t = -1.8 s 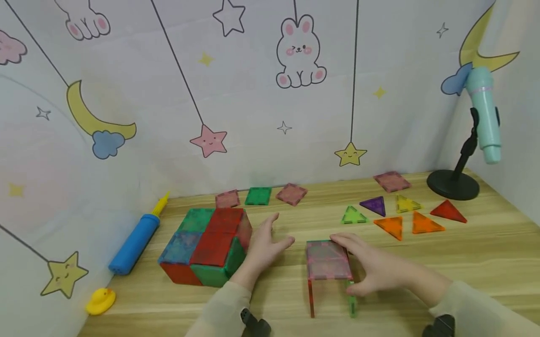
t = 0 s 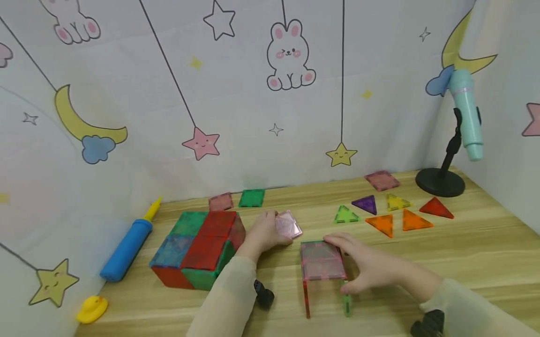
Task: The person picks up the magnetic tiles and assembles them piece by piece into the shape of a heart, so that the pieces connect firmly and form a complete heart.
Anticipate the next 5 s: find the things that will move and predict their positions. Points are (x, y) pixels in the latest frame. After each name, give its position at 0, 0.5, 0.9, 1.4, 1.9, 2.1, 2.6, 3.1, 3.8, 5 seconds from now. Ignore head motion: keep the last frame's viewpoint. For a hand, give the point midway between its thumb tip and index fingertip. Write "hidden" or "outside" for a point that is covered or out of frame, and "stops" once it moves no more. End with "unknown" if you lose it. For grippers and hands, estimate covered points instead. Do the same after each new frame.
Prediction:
pink square magnetic tile: (288, 226) (289, 219) (321, 269) (326, 296) (328, 298) (343, 290) (344, 275) (343, 272) (341, 255) (335, 252)
arched multicolored magnetic tile assembly: (323, 262) (323, 262) (323, 262) (322, 259) (323, 256) (321, 258) (313, 271) (314, 274) (314, 265) (311, 257)
left hand: (281, 224) (284, 210) (309, 255) (308, 282) (307, 286) (311, 280) (299, 266) (296, 265) (294, 246) (288, 243)
right hand: (325, 259) (324, 240) (326, 248) (334, 278) (338, 278) (338, 260) (323, 268) (321, 270) (323, 250) (324, 248)

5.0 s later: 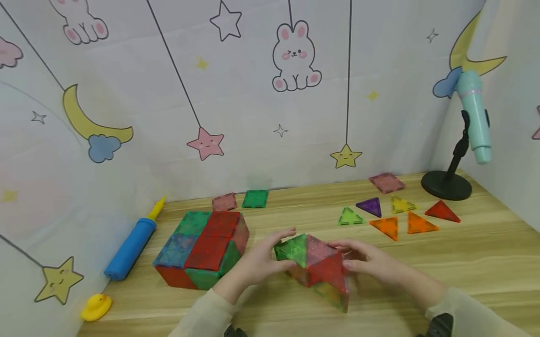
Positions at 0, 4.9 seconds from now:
pink square magnetic tile: (339, 255) (244, 271)
arched multicolored magnetic tile assembly: (316, 259) (246, 240)
light green triangle magnetic tile: (349, 217) (311, 254)
purple triangle magnetic tile: (371, 206) (324, 243)
orange triangle magnetic tile: (388, 227) (338, 242)
left hand: (292, 245) (310, 244)

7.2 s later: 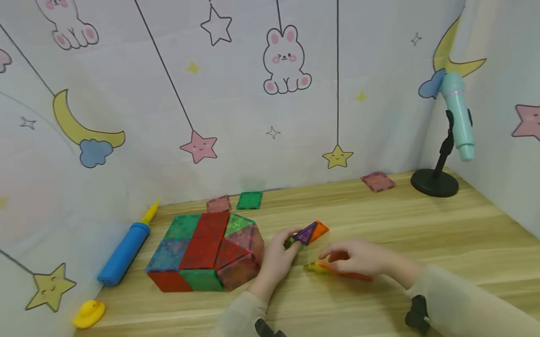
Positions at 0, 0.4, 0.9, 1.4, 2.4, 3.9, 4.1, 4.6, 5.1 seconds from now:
light green triangle magnetic tile: (293, 242) (294, 244) (306, 261) (312, 277) (315, 270) (318, 267) (317, 264) (316, 260) (313, 260)
purple triangle magnetic tile: (306, 234) (308, 235) (313, 251) (315, 254) (314, 248) (308, 245) (306, 244) stops
orange triangle magnetic tile: (320, 230) (321, 232) (319, 237) (319, 236) (316, 235) (313, 235) (311, 230) (309, 225) (307, 225)
orange triangle magnetic tile: (332, 267) (331, 264) (330, 262) (333, 254) (330, 249) (339, 244) (337, 241) stops
yellow triangle magnetic tile: (316, 268) (317, 275) (328, 285) (331, 281) (323, 275) (334, 269) (332, 265) stops
red triangle magnetic tile: (359, 275) (340, 257) (335, 244) (338, 242) (327, 234) (327, 234) (326, 228) (326, 223) (325, 223)
left hand: (296, 233) (299, 234) (310, 251) (316, 254) (315, 253) (303, 231) (301, 228) (296, 224) (293, 226)
right hand: (321, 260) (322, 258) (320, 262) (325, 251) (320, 248) (332, 228) (331, 223) stops

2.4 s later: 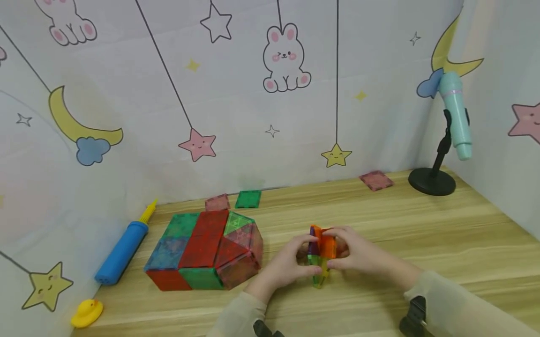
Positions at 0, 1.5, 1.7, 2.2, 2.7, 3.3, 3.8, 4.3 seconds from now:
light green triangle magnetic tile: (315, 268) (317, 265) (317, 261) (315, 258) (313, 258) (300, 269) (289, 280) (290, 281)
purple triangle magnetic tile: (313, 246) (307, 243) (305, 242) (305, 239) (302, 240) (294, 248) (289, 255) (292, 253)
orange triangle magnetic tile: (316, 233) (312, 233) (310, 228) (309, 223) (307, 223) (301, 234) (295, 246) (297, 244)
orange triangle magnetic tile: (329, 247) (338, 242) (336, 239) (337, 236) (336, 236) (342, 240) (347, 258) (336, 256)
yellow triangle magnetic tile: (323, 272) (334, 266) (334, 262) (332, 259) (331, 259) (343, 266) (348, 281) (342, 283)
red triangle magnetic tile: (327, 232) (328, 232) (326, 226) (327, 221) (324, 221) (329, 231) (334, 246) (330, 242)
left hand: (314, 251) (303, 230) (300, 226) (296, 222) (293, 224) (287, 232) (285, 238) (292, 239)
right hand: (319, 246) (331, 226) (330, 222) (330, 217) (327, 219) (333, 225) (335, 239) (321, 239)

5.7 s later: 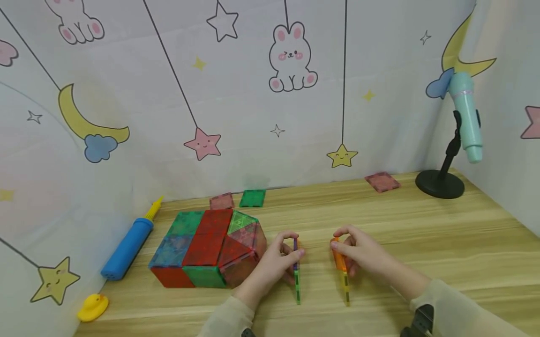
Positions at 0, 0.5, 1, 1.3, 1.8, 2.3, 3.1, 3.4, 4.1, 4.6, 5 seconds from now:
light green triangle magnetic tile: (298, 285) (297, 284) (298, 285) (298, 285) (299, 288) (300, 287) (299, 287) (300, 287) (302, 285) (308, 286) (311, 290)
purple triangle magnetic tile: (296, 255) (295, 255) (296, 255) (296, 256) (298, 258) (298, 259) (298, 258) (299, 258) (301, 256) (305, 258) (308, 261)
orange triangle magnetic tile: (340, 258) (338, 259) (339, 259) (339, 259) (339, 257) (339, 257) (339, 257) (339, 257) (339, 257) (339, 257) (356, 265)
pink square magnetic tile: (382, 182) (382, 182) (382, 182) (382, 182) (382, 182) (380, 183) (359, 208) (339, 214) (314, 234) (318, 236) (321, 238)
right hand: (326, 238) (325, 239) (326, 238) (327, 238) (368, 198) (369, 198) (357, 215) (336, 220) (315, 229) (319, 231) (337, 245)

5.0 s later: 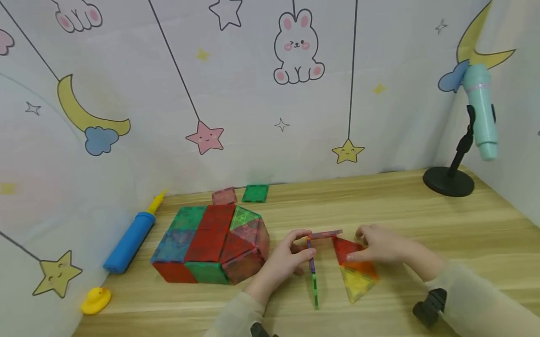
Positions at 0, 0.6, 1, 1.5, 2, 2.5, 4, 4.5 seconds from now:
orange triangle magnetic tile: (363, 267) (378, 255) (376, 254) (350, 250) stops
yellow triangle magnetic tile: (356, 284) (394, 285) (381, 282) (365, 277) (359, 278) stops
red triangle magnetic tile: (344, 249) (359, 250) (358, 250) (342, 238) stops
green square magnetic tile: (255, 193) (255, 193) (255, 193) (255, 193) (255, 193) (255, 193) (286, 207) (288, 207)
left hand: (308, 238) (308, 239) (307, 239) (307, 238) (308, 231) (292, 223) (287, 207) (283, 210)
right hand: (341, 244) (364, 251) (361, 246) (340, 235) (333, 230) (340, 231) (364, 227) (364, 229)

